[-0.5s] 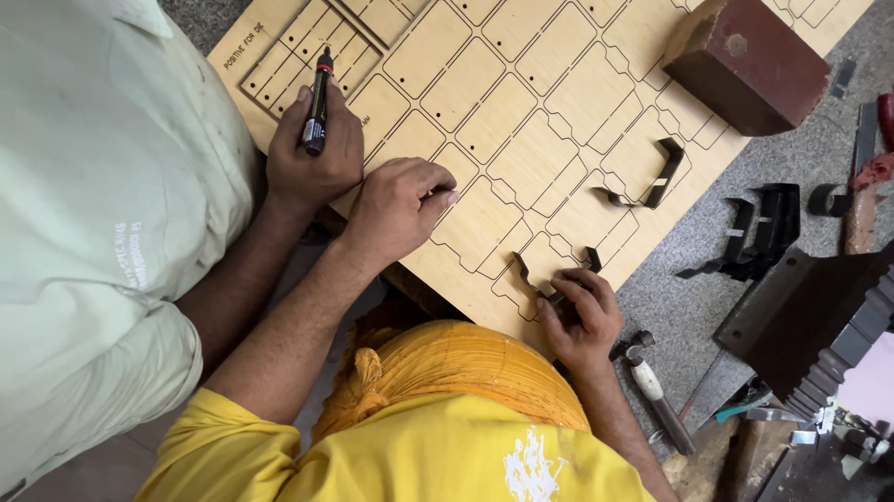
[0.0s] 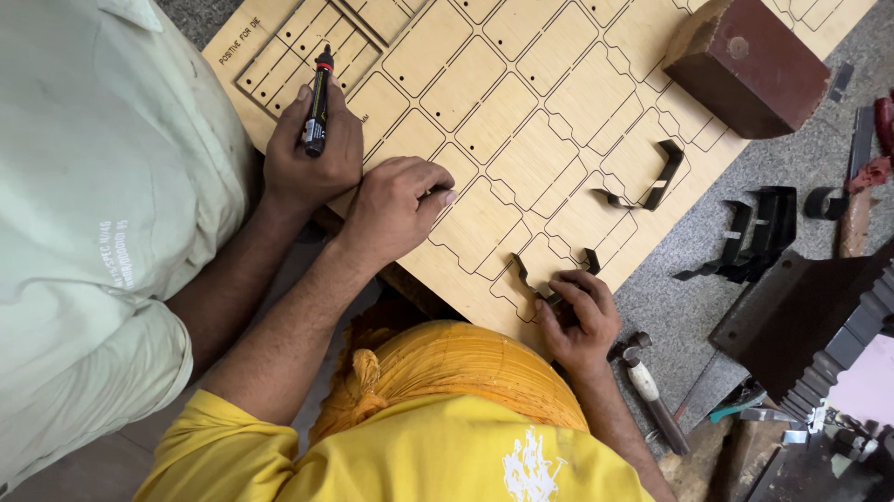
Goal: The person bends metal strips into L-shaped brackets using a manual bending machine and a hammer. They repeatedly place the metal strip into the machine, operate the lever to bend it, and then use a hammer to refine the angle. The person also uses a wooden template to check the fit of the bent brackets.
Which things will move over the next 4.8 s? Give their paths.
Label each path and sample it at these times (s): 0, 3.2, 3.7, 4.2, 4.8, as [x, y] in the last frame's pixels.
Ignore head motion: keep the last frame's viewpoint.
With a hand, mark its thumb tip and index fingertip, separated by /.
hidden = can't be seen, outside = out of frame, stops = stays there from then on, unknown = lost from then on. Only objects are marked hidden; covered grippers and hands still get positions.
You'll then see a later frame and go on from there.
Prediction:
bent metal strip bracket: [553, 294] [549, 287] [551, 278] [539, 270] [537, 270]
short flat blue-grey metal piece: [437, 191] [312, 37] [312, 37] hidden hidden
right hand: [542, 298]/[556, 283] [542, 295]/[553, 279] [540, 290]/[546, 281] [531, 285]/[536, 270] [529, 285]/[537, 269]

